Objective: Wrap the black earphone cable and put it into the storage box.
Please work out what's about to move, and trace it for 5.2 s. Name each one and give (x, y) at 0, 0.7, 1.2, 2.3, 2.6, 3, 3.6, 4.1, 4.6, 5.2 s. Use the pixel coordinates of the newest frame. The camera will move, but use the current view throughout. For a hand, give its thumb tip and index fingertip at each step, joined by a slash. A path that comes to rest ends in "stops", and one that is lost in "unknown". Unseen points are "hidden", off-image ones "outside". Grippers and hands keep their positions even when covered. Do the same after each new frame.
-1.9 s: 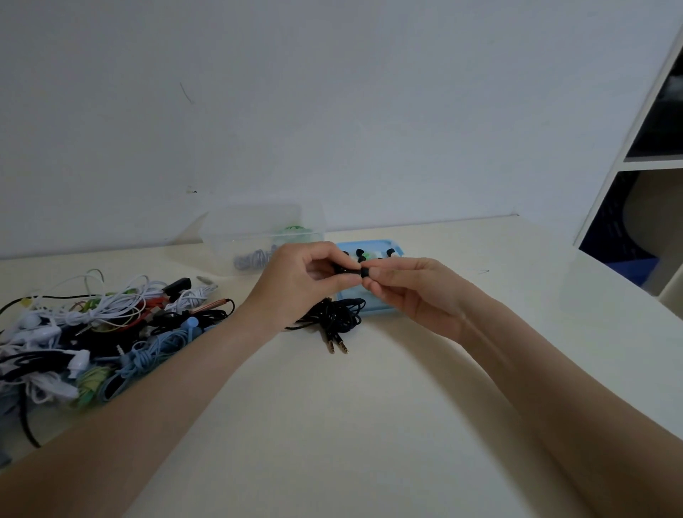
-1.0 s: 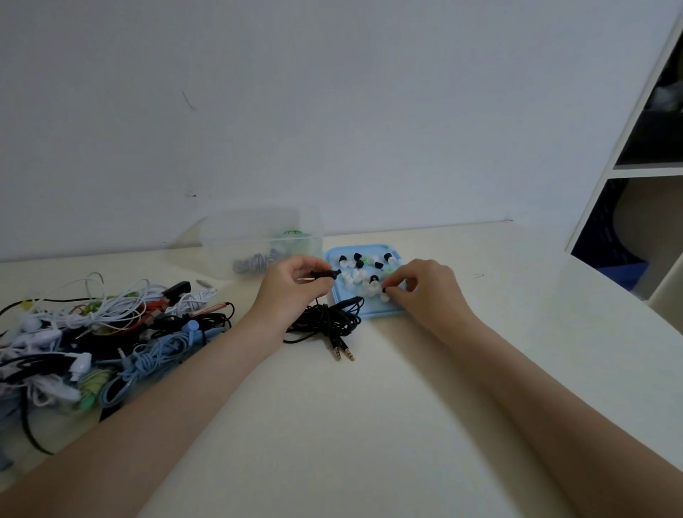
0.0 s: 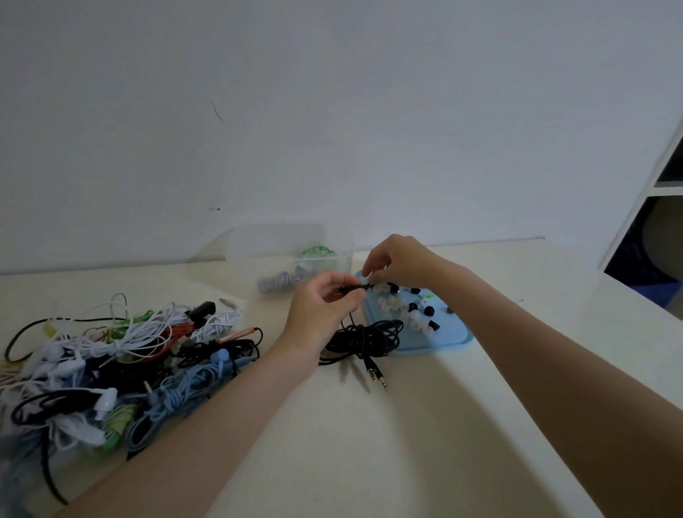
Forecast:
black earphones with two gold plugs: (365, 340) (373, 353) (391, 360) (390, 360) (386, 357) (386, 351) (385, 354) stops
gray ear tip: hidden (452, 311) hidden (408, 302) (412, 304) (415, 298) (416, 306) (410, 296) (403, 298) (409, 290)
left hand: (365, 292)/(365, 282) (382, 299)/(382, 289) (407, 310)/(411, 300) (402, 308)/(408, 296) (407, 311)/(413, 298) (405, 309)/(410, 293) (402, 318)/(411, 304) (402, 303)/(404, 293) (394, 299)/(391, 280) (402, 298)/(405, 282)
right hand: (368, 279)/(362, 276) (401, 282)/(399, 282) (449, 311)/(448, 307) (414, 302)/(403, 296) (417, 306)/(404, 300) (416, 297)/(399, 294) (416, 306)/(408, 302) (417, 300)/(401, 294) (410, 298)/(401, 293) (416, 291)/(402, 282)

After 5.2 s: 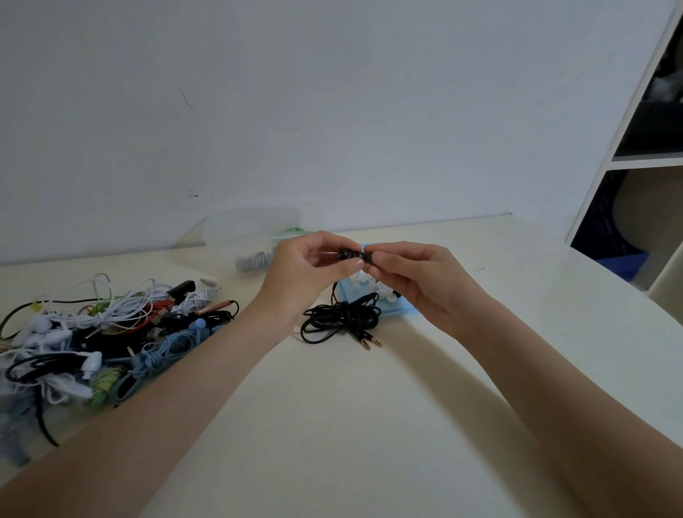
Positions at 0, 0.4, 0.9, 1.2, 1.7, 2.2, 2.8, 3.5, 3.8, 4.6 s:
right hand: (374, 258)/(362, 250) (374, 262)/(360, 255) (374, 266)/(366, 260) (371, 265)/(363, 259) (373, 259)/(365, 247) (371, 259)/(365, 253) (426, 271)/(421, 276) (375, 261)/(366, 253) (376, 261)/(369, 250) (374, 268)/(365, 258)

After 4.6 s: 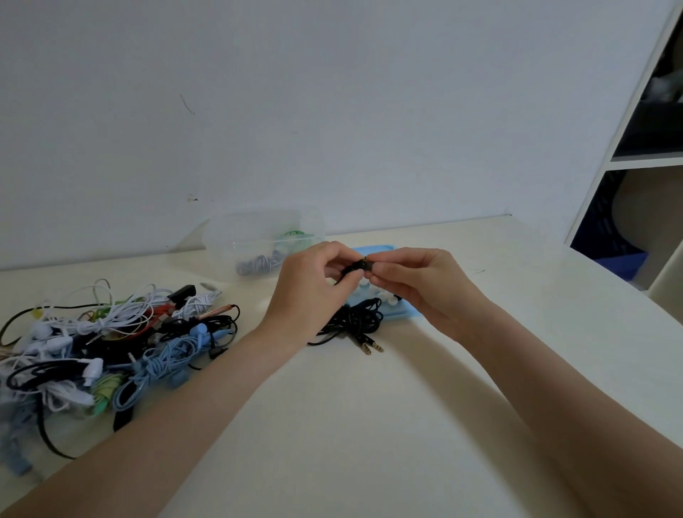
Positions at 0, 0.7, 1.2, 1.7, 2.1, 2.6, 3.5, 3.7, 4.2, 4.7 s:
black earphones with two gold plugs: (352, 319) (346, 319) (345, 318) (346, 318) (346, 319) (341, 317) (278, 237) stops
small black earphone bundle: (222, 329) (222, 329) (222, 329) (222, 329) (222, 329) (222, 329) (222, 329) (222, 329) (250, 268) (327, 254)
left hand: (360, 268)/(367, 259) (363, 268)/(369, 256) (345, 254)/(355, 244) (346, 255)/(352, 233) (347, 258)/(355, 248) (335, 266)/(340, 258) (231, 219)/(235, 208) (237, 294)/(232, 279) (234, 315)/(218, 273) (321, 274)/(321, 264)
right hand: (375, 271)/(365, 262) (378, 258)/(370, 253) (368, 264)/(357, 261) (355, 274)/(358, 269) (354, 278)/(359, 272) (335, 332)/(335, 286) (264, 215)/(266, 208) (227, 283)/(229, 276) (275, 254)/(271, 252) (351, 246)/(351, 247)

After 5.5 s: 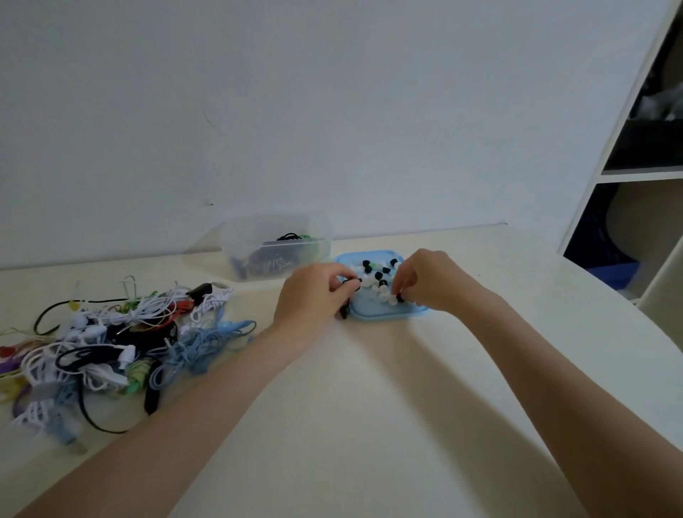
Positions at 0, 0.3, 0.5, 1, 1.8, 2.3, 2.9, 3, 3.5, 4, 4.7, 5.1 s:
small black earphone bundle: (346, 299) (345, 287) (347, 293) (345, 295) (349, 301) (346, 300) (336, 309) (336, 308) (335, 305) (342, 295) (338, 295) (333, 292)
black ear tip: (400, 298) (396, 287) (364, 277) (358, 274) (359, 285) (353, 284) (352, 284) (352, 286) (349, 279) hidden hidden hidden
left hand: (358, 279)/(361, 280) (361, 281)/(360, 272) (356, 280)/(361, 273) (353, 278)/(359, 263) (351, 295)/(349, 283) (346, 290)/(349, 275) (344, 289)/(350, 268) (344, 290)/(350, 269) (343, 286)/(349, 267) (351, 295)/(361, 269) (353, 298)/(351, 282) (347, 289)/(346, 271)
right hand: (411, 287)/(392, 293) (400, 286)/(395, 283) (367, 277)/(367, 271) (365, 276)/(358, 271) (366, 289)/(360, 284) (360, 287)/(356, 282) (360, 288)/(357, 285) (359, 289)/(358, 284) (359, 282)/(351, 279) (354, 283)/(356, 266) (400, 286)/(390, 283) (388, 279)/(370, 286)

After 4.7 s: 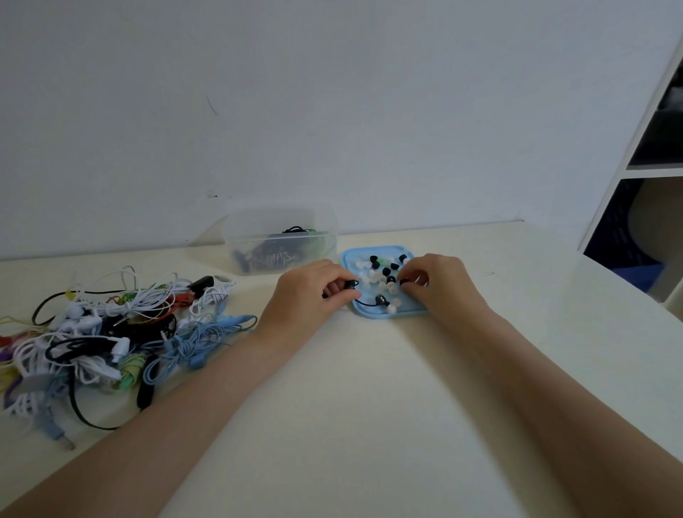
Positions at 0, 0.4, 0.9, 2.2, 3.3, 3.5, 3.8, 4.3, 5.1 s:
small black earphone bundle: (341, 289) (337, 286) (337, 288) (336, 291) (327, 301) (324, 302) (325, 304) (323, 304) (319, 305)
left hand: (358, 293)/(357, 277) (352, 284)/(351, 265) (341, 285)/(354, 278) (351, 278)/(357, 267) (354, 280)/(357, 266) (353, 284)/(356, 271) (355, 286)/(360, 273) (356, 284)/(360, 271) (355, 279)/(354, 267)
right hand: (409, 282)/(398, 279) (395, 274)/(377, 282) (373, 285)/(371, 279) (372, 278)/(365, 269) (370, 277)/(360, 271) (368, 276)/(359, 272) (367, 277)/(359, 273) (367, 278)/(360, 276) (363, 275)/(356, 271)

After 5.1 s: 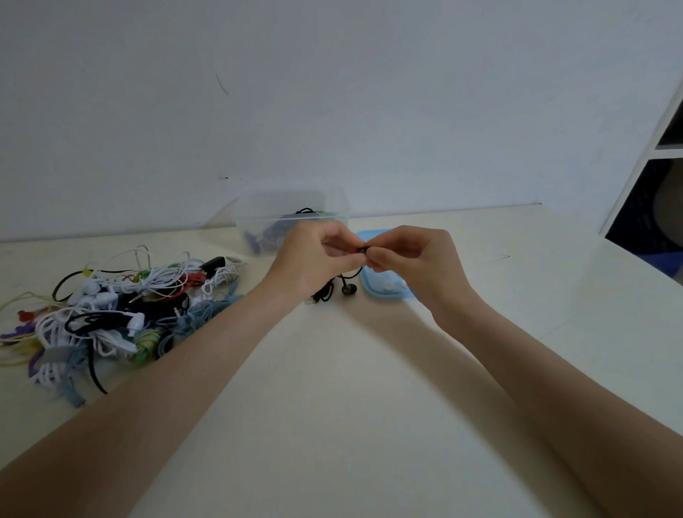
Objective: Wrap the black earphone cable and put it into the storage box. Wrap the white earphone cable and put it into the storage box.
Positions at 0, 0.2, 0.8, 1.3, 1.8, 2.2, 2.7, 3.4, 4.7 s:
small black earphone bundle: (329, 286) (327, 286) (334, 276) (346, 291) (309, 189) (280, 217) stops
white earphone bundle: (224, 276) (224, 276) (224, 276) (224, 276) (224, 276) (224, 276) (222, 269) (320, 251) (337, 294)
left hand: (366, 260)/(365, 247) (369, 261)/(371, 250) (352, 275)/(360, 264) (372, 285)/(361, 268) (318, 180)/(326, 173) (288, 213)/(289, 186) (213, 259)/(223, 253) (306, 223)/(310, 220) (359, 255)/(366, 248)
right hand: (374, 255)/(367, 251) (377, 259)/(372, 257) (376, 262)/(373, 261) (380, 248)/(379, 253) (342, 180)/(336, 184) (316, 191)/(308, 195) (218, 272)/(221, 256) (332, 242)/(333, 255) (366, 254)/(363, 246)

